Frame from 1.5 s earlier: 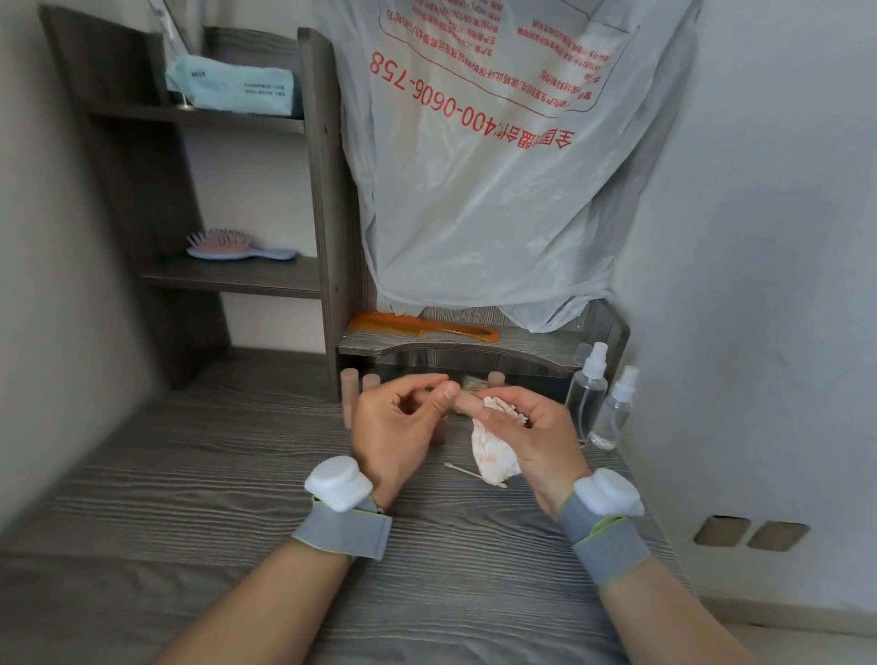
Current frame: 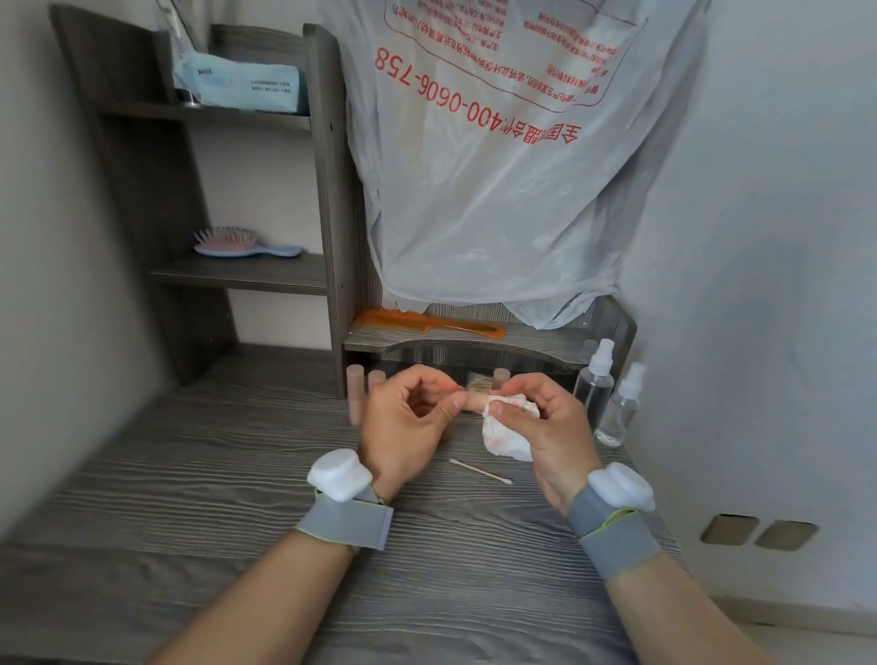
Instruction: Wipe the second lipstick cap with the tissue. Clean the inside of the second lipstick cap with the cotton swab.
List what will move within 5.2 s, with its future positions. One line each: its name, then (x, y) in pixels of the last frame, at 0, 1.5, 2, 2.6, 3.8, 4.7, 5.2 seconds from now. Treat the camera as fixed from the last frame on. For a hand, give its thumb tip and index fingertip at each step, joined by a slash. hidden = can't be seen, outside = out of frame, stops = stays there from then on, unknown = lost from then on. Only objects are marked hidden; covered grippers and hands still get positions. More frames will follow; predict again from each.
translucent pink lipstick cap: (474, 402) (423, 383) (430, 400) (428, 427) (444, 440) (436, 430) (429, 429)
stained white tissue: (507, 428) (520, 427) (534, 431) stops
cotton swab: (481, 472) (481, 472) (471, 469) (476, 435) (473, 453) (460, 451) (454, 454)
left hand: (462, 396)/(457, 386) (432, 395)/(433, 369) (438, 413)/(432, 387) (431, 440)/(435, 411) (444, 445)/(447, 425) (423, 422)/(414, 418) (415, 417)/(410, 415)
right hand: (487, 411)/(499, 392) (505, 433)/(507, 403) (483, 466)/(487, 484) (487, 436)/(485, 444) (470, 453)/(466, 454) (461, 455)/(462, 463) (460, 466)/(459, 473)

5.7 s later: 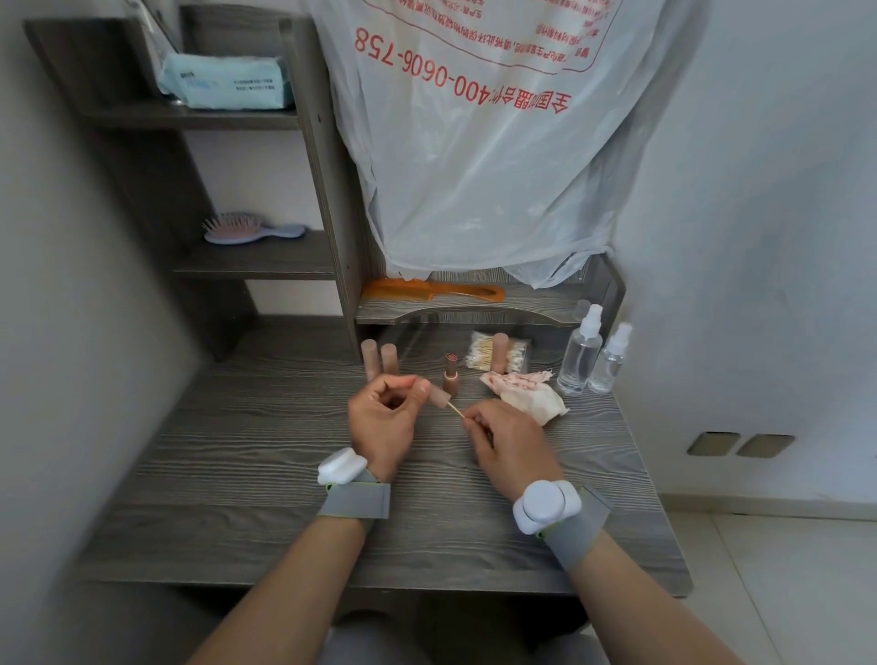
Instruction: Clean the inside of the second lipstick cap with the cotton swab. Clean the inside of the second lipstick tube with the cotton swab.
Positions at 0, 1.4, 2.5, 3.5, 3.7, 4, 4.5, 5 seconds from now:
translucent pink lipstick cap: (437, 395) (435, 394) (437, 395) (430, 391) (402, 395) (402, 401) (409, 395) (409, 395)
cotton swab: (460, 414) (465, 409) (466, 410) (474, 402) (481, 398) (484, 393) (499, 388) (493, 385)
left hand: (424, 384)/(419, 382) (421, 385)/(413, 388) (425, 386)/(417, 390) (419, 382)/(412, 384) (422, 390)/(418, 384) (416, 397)/(407, 380) (474, 396)/(444, 360) (460, 386)/(455, 376)
right hand: (467, 420)/(465, 423) (474, 415)/(473, 420) (476, 414)/(475, 421) (486, 408)/(484, 415) (493, 403)/(490, 407) (497, 401)/(494, 408) (506, 393)/(504, 397) (502, 395)/(498, 394)

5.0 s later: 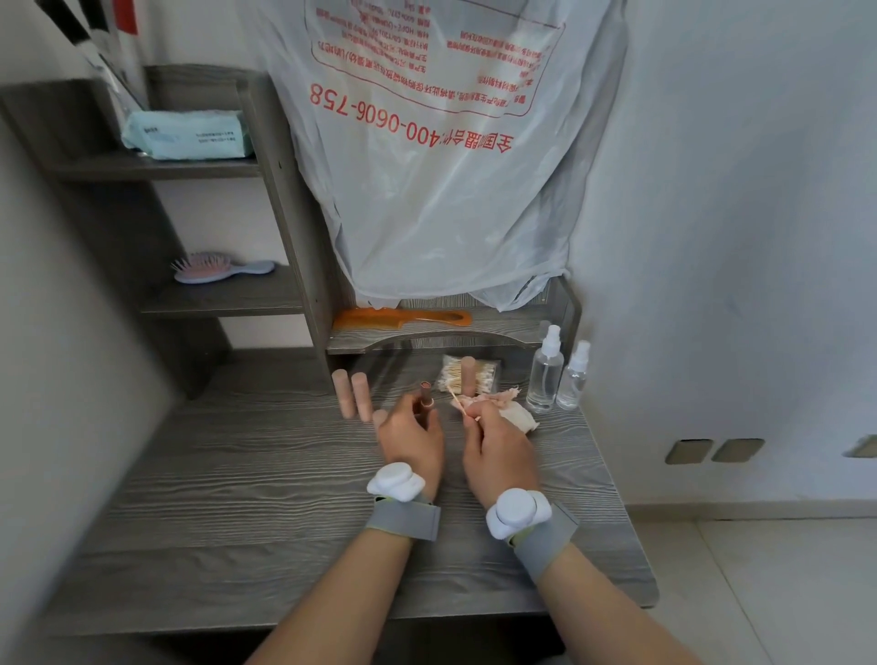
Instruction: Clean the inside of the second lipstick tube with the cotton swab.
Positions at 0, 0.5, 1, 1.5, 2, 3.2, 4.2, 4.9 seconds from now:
cotton swab: (462, 407) (448, 418) stops
right hand: (470, 417)/(467, 416) (458, 424)/(450, 421) (457, 425)/(447, 420) (458, 423)/(449, 418) (458, 424)/(447, 421) stops

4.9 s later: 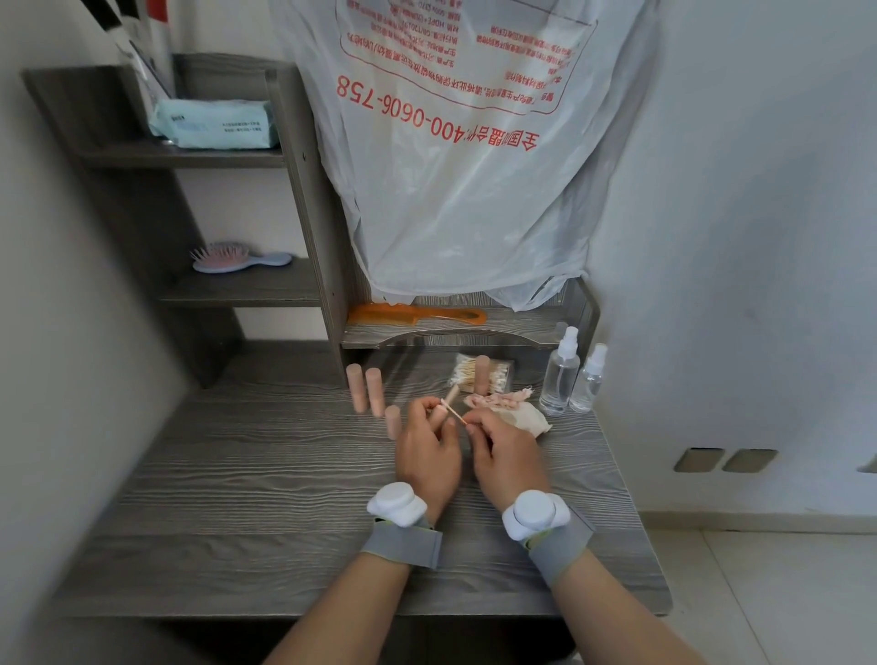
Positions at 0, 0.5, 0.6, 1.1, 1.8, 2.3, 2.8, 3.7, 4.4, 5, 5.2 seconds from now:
translucent pink lipstick cap: (393, 421) (393, 421) (393, 421) (393, 421) (393, 421) (393, 421) (393, 421) (391, 420) (413, 404) (429, 411) (429, 410)
cotton swab: (459, 417) (466, 412) (468, 410) (462, 417) (475, 409) (483, 399) (465, 421) stops
pink lipstick tube: (444, 407) (449, 404) (450, 404) (439, 401) (454, 406) (455, 407) (441, 416) (448, 420) (445, 428) stops
left hand: (446, 417)/(440, 405) (439, 404)/(448, 414) (439, 405)/(450, 415) (431, 406)/(441, 409) (444, 411)/(452, 408) (457, 412)/(457, 406) (450, 421)/(458, 427) (410, 421)/(390, 398) (409, 393)/(398, 395) (434, 407)/(420, 402) (436, 410)/(424, 404)
right hand: (470, 424)/(461, 424) (474, 420)/(466, 419) (477, 419)/(468, 415) (470, 425)/(462, 423) (482, 418)/(471, 416) (491, 412)/(486, 414) (451, 436)/(459, 433) (450, 439)/(461, 439) (445, 443)/(461, 442) (448, 437)/(457, 430) (448, 434)/(451, 426)

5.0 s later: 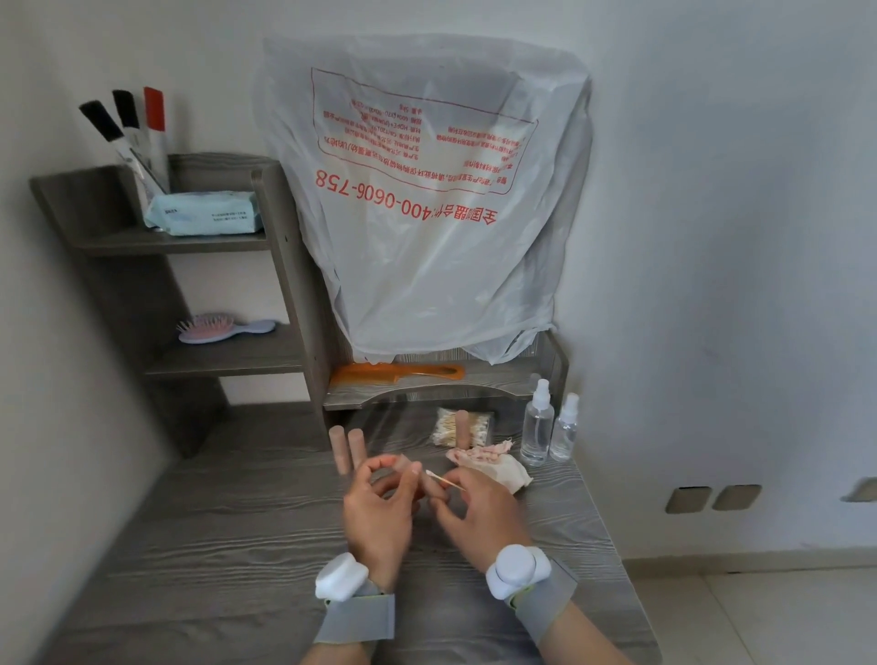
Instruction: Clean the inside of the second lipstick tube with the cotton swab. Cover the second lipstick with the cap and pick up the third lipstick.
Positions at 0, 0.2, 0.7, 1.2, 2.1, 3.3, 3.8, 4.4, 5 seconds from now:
translucent pink lipstick cap: (411, 470) (411, 469) (410, 467) (416, 466) (427, 435) stops
cotton swab: (447, 481) (444, 480) (444, 473) (453, 469) (467, 444) (424, 510) (411, 531) (431, 531) (431, 531)
pink lipstick tube: (433, 488) (433, 486) (433, 483) (438, 482) hidden (429, 457) stops
translucent pink lipstick cap: (356, 443) (356, 443) (356, 443) (356, 443) (356, 443) (355, 439) (360, 443) (420, 466) (404, 456)
pink lipstick tube: (361, 467) (361, 467) (361, 467) (361, 467) (361, 467) hidden hidden (442, 487) (442, 474)
left hand: (415, 466)/(401, 462) (418, 469)/(406, 463) (421, 473)/(420, 471) (427, 473)/(423, 466) (435, 439)/(429, 428) (368, 433)/(346, 419) (370, 434)/(358, 433) (412, 456)/(411, 454) (413, 459)/(399, 450)
right hand: (431, 496)/(439, 487) (430, 493)/(434, 484) (437, 490)/(435, 484) (442, 489)/(440, 482) (453, 463)/(439, 470) (426, 501)/(420, 491) (418, 514)/(419, 508) (429, 495)/(434, 479) (440, 486)/(442, 476)

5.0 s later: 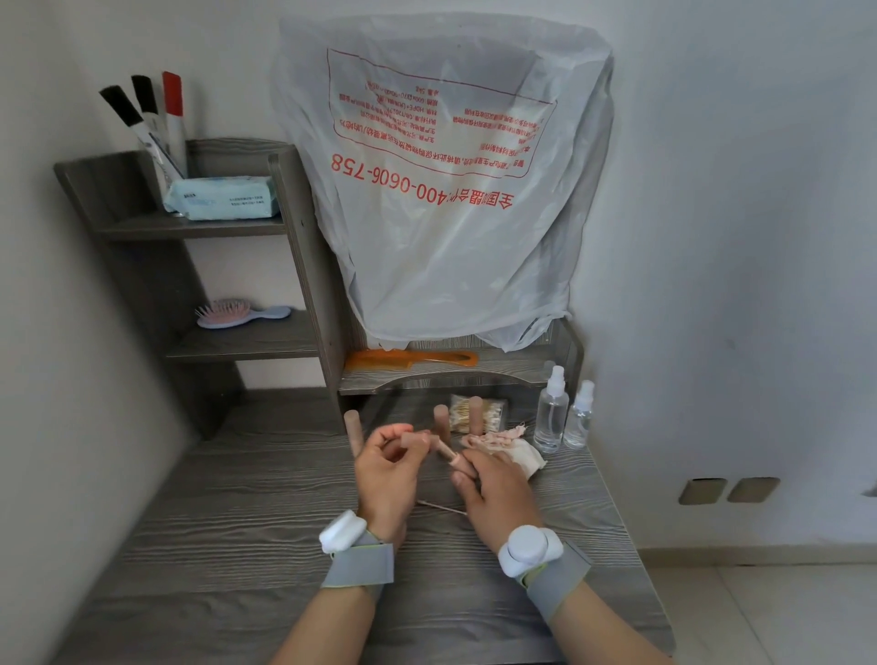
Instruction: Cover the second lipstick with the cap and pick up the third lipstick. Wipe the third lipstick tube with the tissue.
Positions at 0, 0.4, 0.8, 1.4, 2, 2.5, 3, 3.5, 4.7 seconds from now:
pink lipstick tube: (455, 459) (465, 456) (463, 456) (466, 457) (463, 462) (451, 454) (462, 448) (488, 453) (486, 453)
left hand: (427, 443)/(414, 434) (416, 445)/(401, 443) (423, 446)/(417, 412) (428, 454)/(409, 424) (470, 476)/(467, 451) (458, 461)/(457, 456) (466, 456)/(465, 443) (490, 462)/(484, 440) (495, 469)/(489, 451)
right hand: (454, 470)/(455, 461) (459, 466)/(462, 452) (454, 468)/(461, 461) (452, 474)/(467, 469) (457, 475)/(457, 456) (500, 468)/(504, 439) (507, 466)/(505, 461) (506, 465)/(501, 449) (510, 456)/(503, 449)

